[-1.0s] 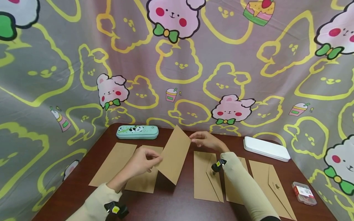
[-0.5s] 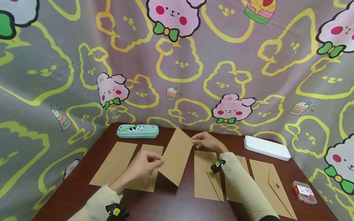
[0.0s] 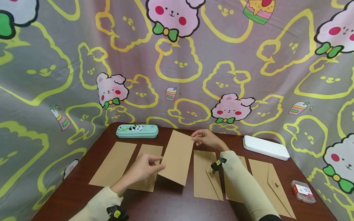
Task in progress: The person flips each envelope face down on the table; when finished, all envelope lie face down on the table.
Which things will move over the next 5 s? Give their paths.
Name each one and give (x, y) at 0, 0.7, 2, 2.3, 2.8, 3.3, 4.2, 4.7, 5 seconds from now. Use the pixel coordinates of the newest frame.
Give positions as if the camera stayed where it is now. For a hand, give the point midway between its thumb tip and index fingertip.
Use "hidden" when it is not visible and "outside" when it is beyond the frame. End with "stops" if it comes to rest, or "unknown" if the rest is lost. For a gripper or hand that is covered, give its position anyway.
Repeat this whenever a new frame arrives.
brown paper envelope: (176, 157) (178, 161) (176, 169) stops
left hand: (165, 163) (166, 172) (161, 183) (160, 184) (184, 176) (196, 189) (193, 194) stops
right hand: (192, 139) (189, 140) (185, 150) (184, 150) (203, 147) (214, 156) (215, 152) (215, 152) (214, 149)

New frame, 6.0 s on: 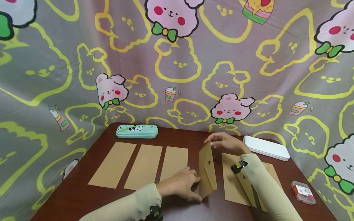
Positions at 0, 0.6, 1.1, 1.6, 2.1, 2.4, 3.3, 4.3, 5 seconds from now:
brown paper envelope: (207, 170) (205, 169) (204, 169) (203, 168) (203, 168) (203, 165) (202, 162) (202, 160) (204, 163)
left hand: (201, 191) (201, 190) (199, 174) (206, 176) (205, 177) (200, 173) (197, 167) (195, 166) (192, 175)
right hand: (208, 143) (207, 142) (207, 142) (205, 142) (205, 143) (205, 144) (208, 148) (214, 143) (215, 141)

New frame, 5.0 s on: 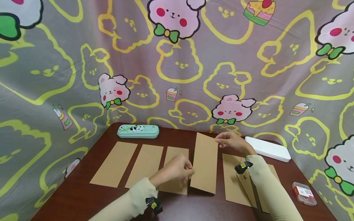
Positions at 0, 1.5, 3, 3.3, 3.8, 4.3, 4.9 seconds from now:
brown paper envelope: (205, 163) (205, 173) stops
left hand: (193, 175) (194, 190) (229, 194) (226, 198) (226, 198) (227, 199) (232, 199)
right hand: (216, 141) (211, 153) (245, 161) (244, 161) (246, 159) (245, 157) (244, 152)

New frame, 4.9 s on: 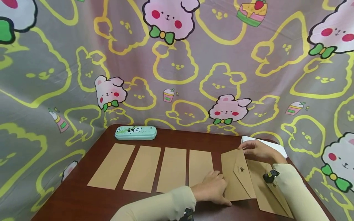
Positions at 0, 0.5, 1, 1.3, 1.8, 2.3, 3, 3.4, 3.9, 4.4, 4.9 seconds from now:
brown paper envelope: (237, 174) (236, 173) (235, 172) (235, 173) (235, 172) (234, 171) (233, 169) (233, 167) stops
left hand: (229, 198) (232, 194) (232, 193) (232, 184) (242, 183) (241, 188) (232, 184) (230, 182) (228, 181) (228, 182) (221, 181)
right hand: (241, 151) (237, 146) (235, 145) (235, 145) (234, 145) (234, 145) (233, 146) (234, 147) (232, 152) (235, 153) (239, 150)

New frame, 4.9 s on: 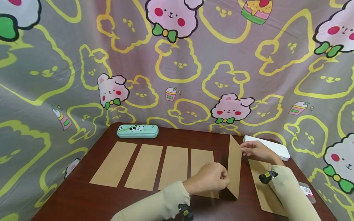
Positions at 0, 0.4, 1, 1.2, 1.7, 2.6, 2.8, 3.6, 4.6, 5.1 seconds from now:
brown paper envelope: (234, 166) (235, 168) (235, 171) (235, 171) (235, 177) (234, 177) (233, 176) (231, 174) stops
left hand: (223, 181) (223, 186) (222, 192) (221, 192) (222, 193) (221, 198) (224, 197) (260, 211) (256, 206) (257, 203)
right hand: (241, 150) (242, 148) (242, 148) (241, 149) (237, 155) (236, 156) (237, 156) (273, 167) (268, 165) (269, 165)

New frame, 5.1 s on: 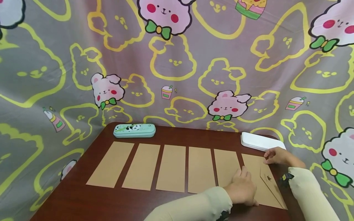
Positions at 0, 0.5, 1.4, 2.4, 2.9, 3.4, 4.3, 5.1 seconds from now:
brown paper envelope: (263, 180) (264, 180) (265, 175) (265, 175) (271, 180) (274, 183) (262, 178) (262, 179)
left hand: (255, 200) (254, 201) (255, 202) (260, 196) (263, 195) (263, 192) (255, 200) (252, 200)
right hand: (266, 161) (268, 158) (266, 150) (260, 146) (260, 149) (260, 151) (259, 155) (264, 159)

